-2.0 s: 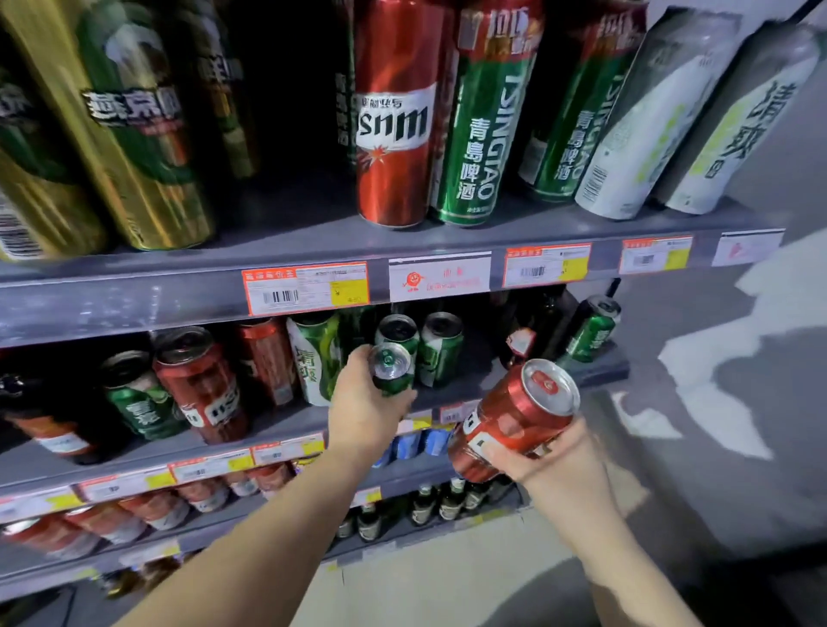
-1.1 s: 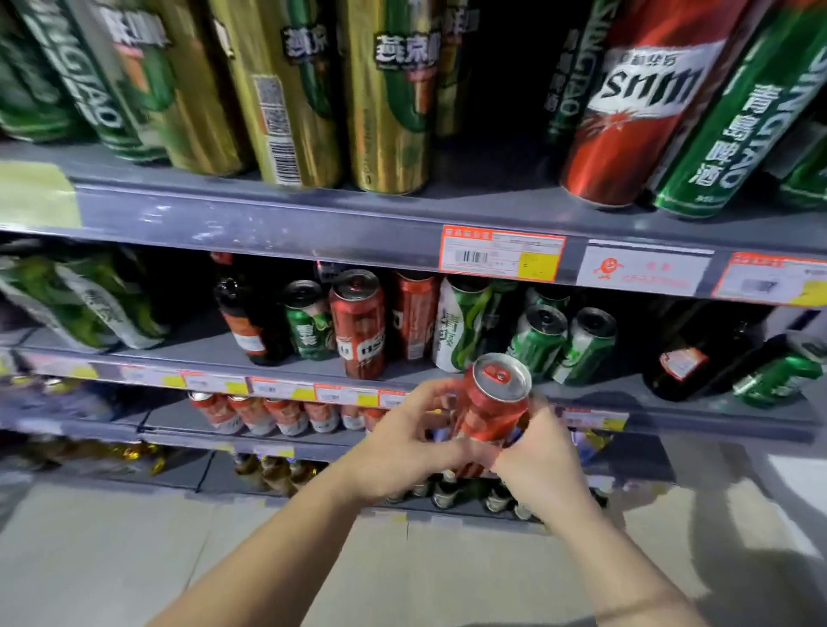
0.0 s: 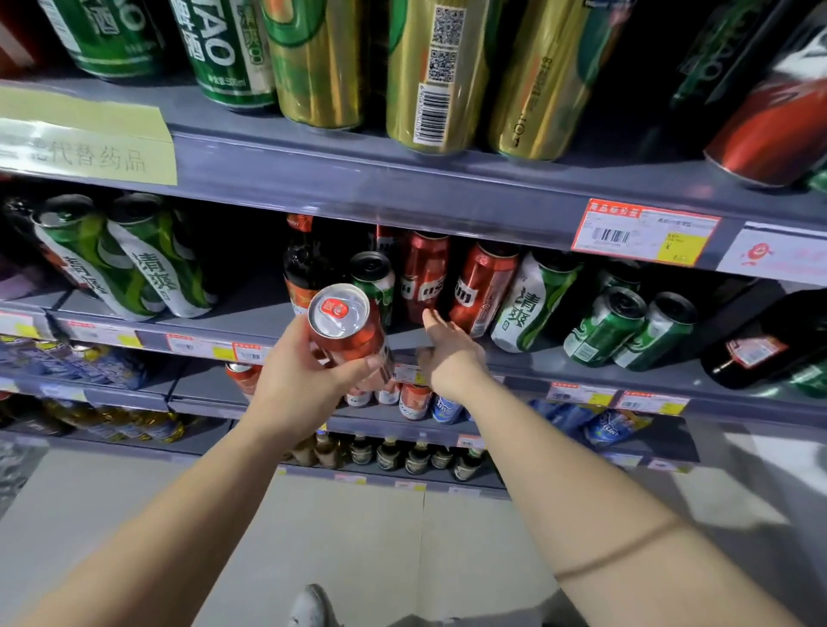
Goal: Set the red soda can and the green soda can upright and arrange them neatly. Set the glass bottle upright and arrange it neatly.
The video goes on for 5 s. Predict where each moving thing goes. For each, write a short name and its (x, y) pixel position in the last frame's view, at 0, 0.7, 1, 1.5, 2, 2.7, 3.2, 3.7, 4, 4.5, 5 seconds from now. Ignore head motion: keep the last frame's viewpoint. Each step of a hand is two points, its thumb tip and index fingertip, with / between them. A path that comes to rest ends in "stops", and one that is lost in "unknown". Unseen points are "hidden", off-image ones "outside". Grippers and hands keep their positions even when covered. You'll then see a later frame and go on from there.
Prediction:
red Wusu can: (351, 336) (441, 295) (444, 295) (450, 297) stops
tall green and white can: (534, 301) (534, 300) (534, 304) (434, 376) (168, 289) (208, 271) stops
brown glass bottle with red cap: (304, 269) (304, 269) (304, 269) (304, 269) (304, 269) (278, 284) (254, 280) (250, 278) (237, 280) (331, 346) outside
brown glass bottle with red cap: hidden hidden hidden (44, 241) (44, 241) (44, 241) (46, 238) (26, 240) outside (156, 344) (649, 388)
left hand: (381, 360)/(352, 322) (461, 311)/(424, 289) (459, 320)/(416, 282) (451, 427)/(435, 339) (212, 320)/(173, 289) (193, 283)/(155, 277) (15, 196)/outside (17, 204)/(0, 189) outside (147, 338)/(138, 291) (710, 403)/(703, 362)
right hand: (424, 344)/(425, 308) (512, 324)/(552, 309) (507, 318)/(541, 311) (441, 428)/(437, 360) (236, 327)/(260, 278) (268, 230)/(281, 247) (233, 229)/(267, 248) (231, 238)/(259, 228) (214, 270)/(235, 255) (325, 330)/(346, 315) outside

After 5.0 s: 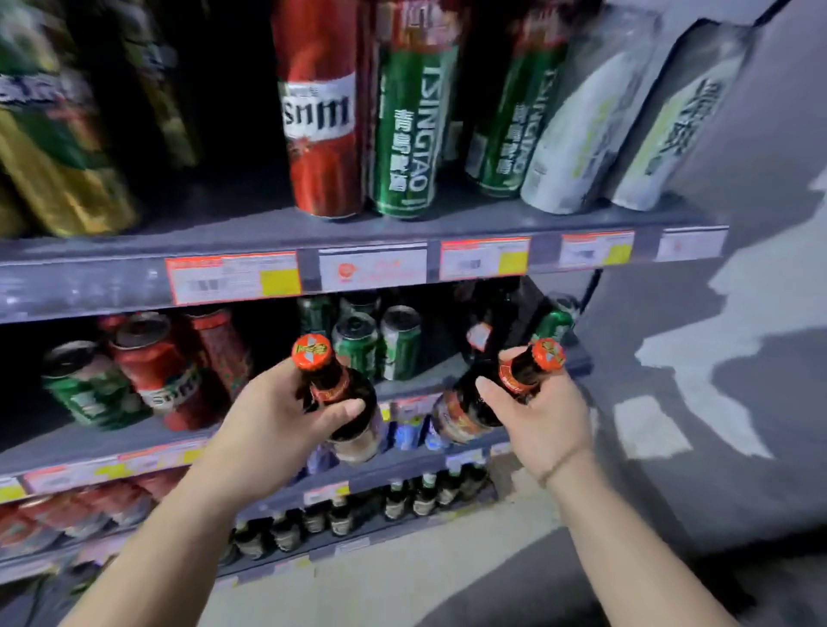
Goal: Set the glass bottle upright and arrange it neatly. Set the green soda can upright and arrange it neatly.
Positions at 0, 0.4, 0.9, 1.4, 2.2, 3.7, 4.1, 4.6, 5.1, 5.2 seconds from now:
brown glass bottle with red cap: (488, 394) (570, 350) (565, 323) (569, 325) (535, 319) (520, 325) stops
brown glass bottle with red cap: (340, 403) (449, 341) (453, 337) (453, 327) stops
small green can: (556, 319) (556, 319) (556, 319) (556, 319) hidden (294, 372) (314, 350) (313, 334) stops
small green can: (93, 385) (93, 385) (93, 385) (93, 385) (93, 385) (93, 385) (93, 385) (90, 376) (185, 427) (252, 403)
left hand: (359, 404)/(351, 370) (473, 339)/(465, 321) (471, 283)/(459, 285) (487, 329)/(451, 310) (495, 355)/(478, 326) (332, 388)/(302, 373) (326, 383)/(296, 367) (139, 390)/(81, 388) (222, 453)/(172, 407) (280, 429)/(239, 382)
right hand: (475, 379)/(494, 363) (561, 335)/(578, 322) (551, 305)/(575, 305) (556, 310)/(577, 312) (532, 290)/(551, 286) (316, 419)/(338, 363) (318, 428)/(314, 393) (287, 402)/(292, 358) (291, 412)/(288, 378) (333, 400)/(331, 369)

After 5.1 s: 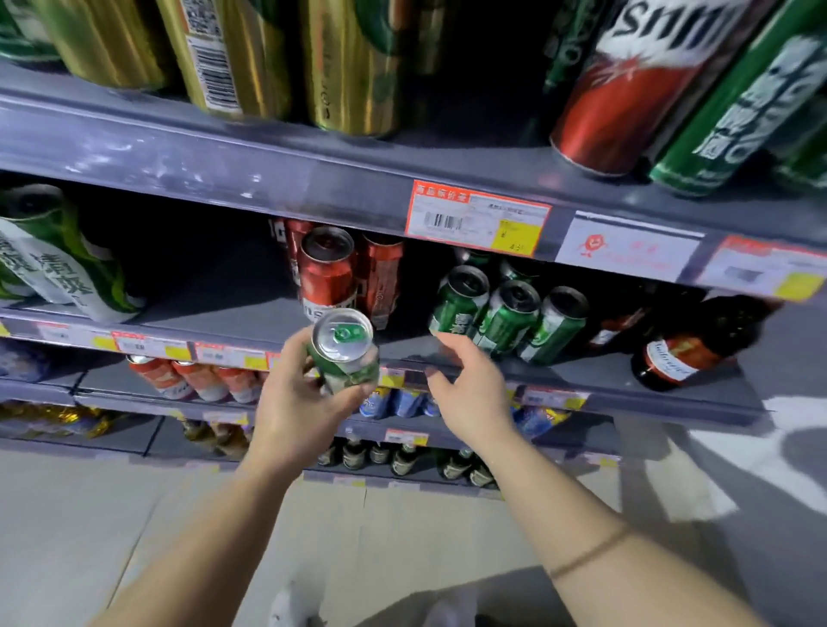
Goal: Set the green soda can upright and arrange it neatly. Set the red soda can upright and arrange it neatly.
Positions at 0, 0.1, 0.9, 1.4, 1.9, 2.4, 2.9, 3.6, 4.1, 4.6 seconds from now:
small green can: (344, 352) (404, 347) (452, 317) (449, 328) stops
red Wusu can: (640, 78) (640, 78) (640, 78) (640, 78) (666, 19) (654, 3) outside (184, 346) (253, 263) (194, 278)
green Tsingtao can with red top: (747, 103) (747, 103) (747, 103) (747, 103) (747, 103) (780, 44) (826, 27) hidden hidden hidden
left hand: (373, 389)/(342, 331) (429, 383)/(403, 324) (485, 342)/(434, 285) (620, 231)/(597, 225) (763, 35)/outside (730, 32)/outside outside (219, 397)/(186, 345) (274, 299)/(243, 279) (212, 282)/(202, 267)
right hand: (434, 366)/(437, 331) (476, 367)/(478, 335) (493, 360)/(485, 339) (675, 224)/(683, 211) (805, 135)/outside (744, 53)/(814, 32) (780, 30)/outside (207, 416)/(207, 341) (314, 404)/(310, 387) (168, 266)/(152, 245)

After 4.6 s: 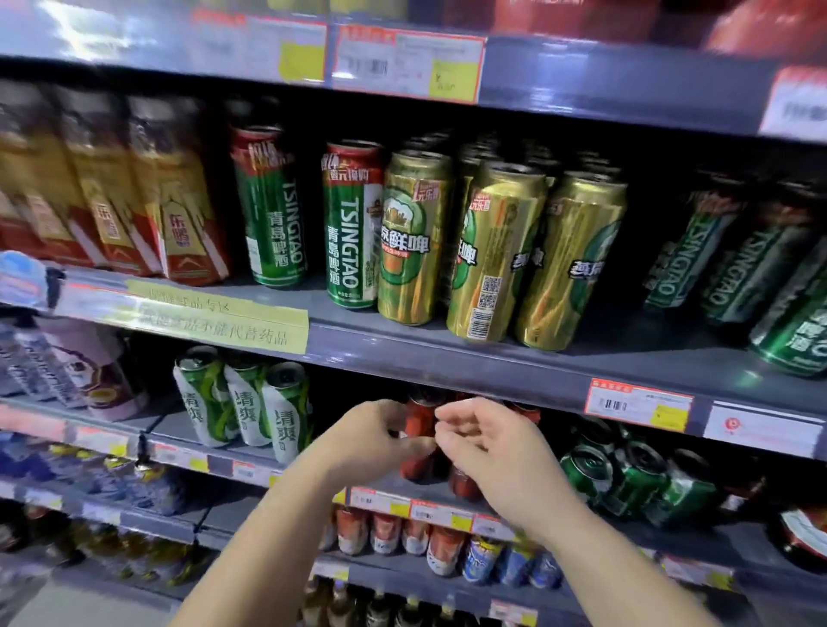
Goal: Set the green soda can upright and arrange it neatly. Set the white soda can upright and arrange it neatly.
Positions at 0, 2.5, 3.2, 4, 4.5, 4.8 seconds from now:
green Tsingtao can with red top: (270, 207) (696, 293) (716, 278) (734, 256) stops
green Tsingtao can with red top: (353, 225) outside (824, 295) (780, 278) stops
left hand: (435, 441)/(421, 428) (755, 380)/(713, 308) (750, 334)/(678, 272) outside outside outside
right hand: (437, 433)/(433, 419) outside (795, 346)/outside outside outside outside

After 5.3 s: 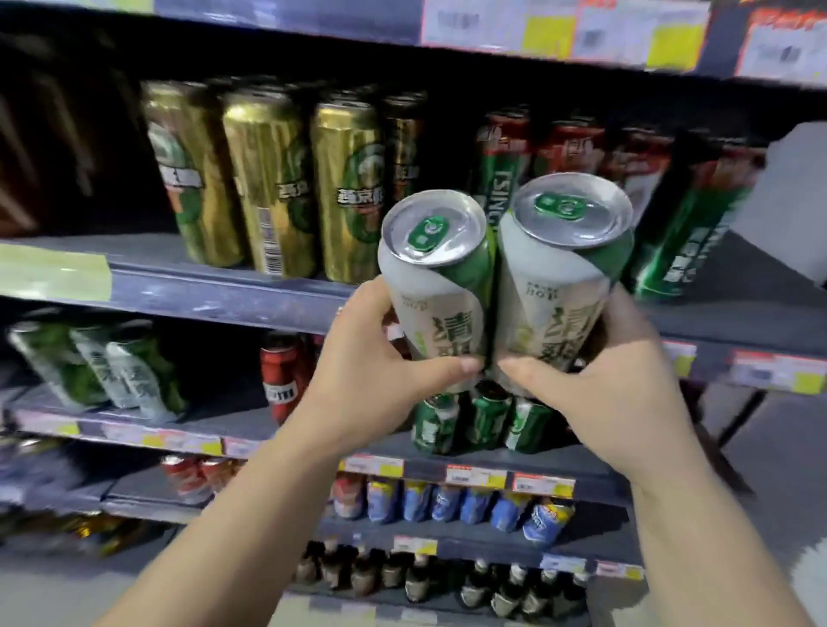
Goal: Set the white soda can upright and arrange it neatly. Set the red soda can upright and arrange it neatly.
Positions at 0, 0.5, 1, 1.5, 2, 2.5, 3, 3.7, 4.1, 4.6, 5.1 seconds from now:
tall white and green can: (439, 291) (135, 412) (79, 385) (143, 356) (145, 359) (141, 366) stops
tall white and green can: (558, 284) (203, 422) (199, 373) (209, 355) (199, 358) (195, 362) (195, 362) (195, 362) (195, 362) (196, 361) (207, 346)
tall green and white can: (54, 362) (54, 362) (54, 362) (54, 362) (54, 362) (54, 362) (54, 362) (54, 362) (66, 355) (75, 347) (73, 346)
left hand: (485, 362)/(452, 296) (165, 460)/(158, 429) (114, 417)/(101, 399) (160, 389)/(129, 360) (163, 388)/(132, 376) (211, 407)/(200, 393) (291, 410)/(264, 384) (122, 410)/(112, 398) (79, 385)/(52, 354) (84, 372)/(67, 351) (85, 372)/(67, 351)
right hand: (501, 365)/(539, 289) (158, 475)/(222, 423) (175, 403)/(212, 377) (194, 391)/(228, 354) (181, 395)/(218, 383) (249, 428)/(276, 402) (321, 414)/(360, 395) (204, 433)/(207, 424) (135, 407)/(169, 403) (195, 387)/(236, 371) (199, 375)/(226, 349)

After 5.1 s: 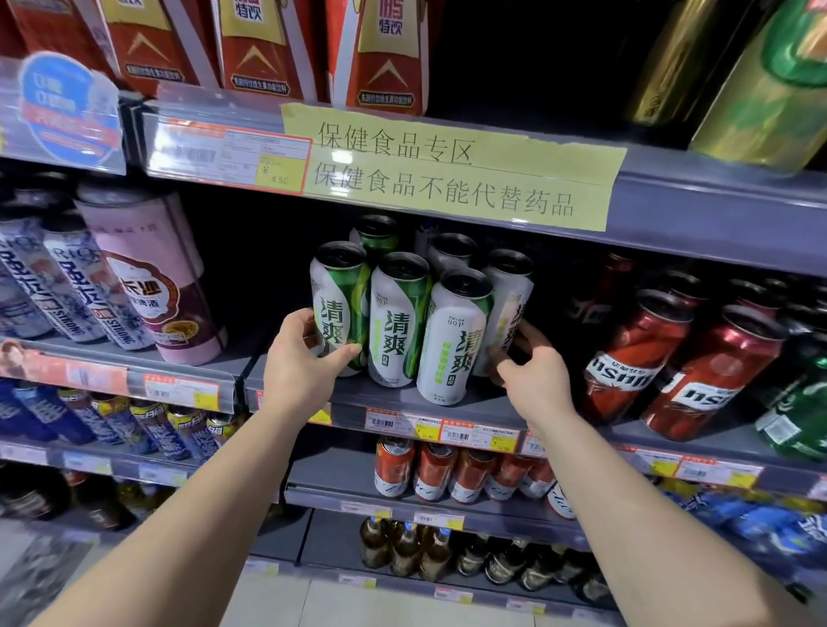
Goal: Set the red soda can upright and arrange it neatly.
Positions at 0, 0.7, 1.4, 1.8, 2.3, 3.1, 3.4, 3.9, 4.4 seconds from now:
red Wusu can: (636, 357) (636, 357) (636, 357) (636, 357) (636, 357) (636, 357) (633, 348) (607, 329) (628, 348)
tall white and green can: (454, 337) (454, 337) (482, 336) (487, 335) (484, 335) stops
tall white and green can: (501, 310) (488, 286) (489, 259) stops
tall green and white can: (339, 305) (338, 307) (361, 311) stops
tall green and white can: (398, 319) (398, 319) (421, 325) (420, 326) (423, 325) stops
left hand: (357, 341)/(324, 312) (354, 345)/(330, 315) (375, 350)/(346, 316) (375, 365)/(345, 329) (412, 375)/(358, 335) (560, 412)/(513, 348) (634, 400)/(577, 341) (616, 376)/(579, 341) (632, 398)/(600, 367)
right hand: (488, 348)/(508, 315) (479, 384)/(492, 312) (450, 368)/(486, 353) (455, 382)/(492, 372) (449, 388)/(480, 354) (587, 402)/(618, 395) (663, 410)/(724, 387) (671, 406)/(702, 386) (668, 406)/(701, 393)

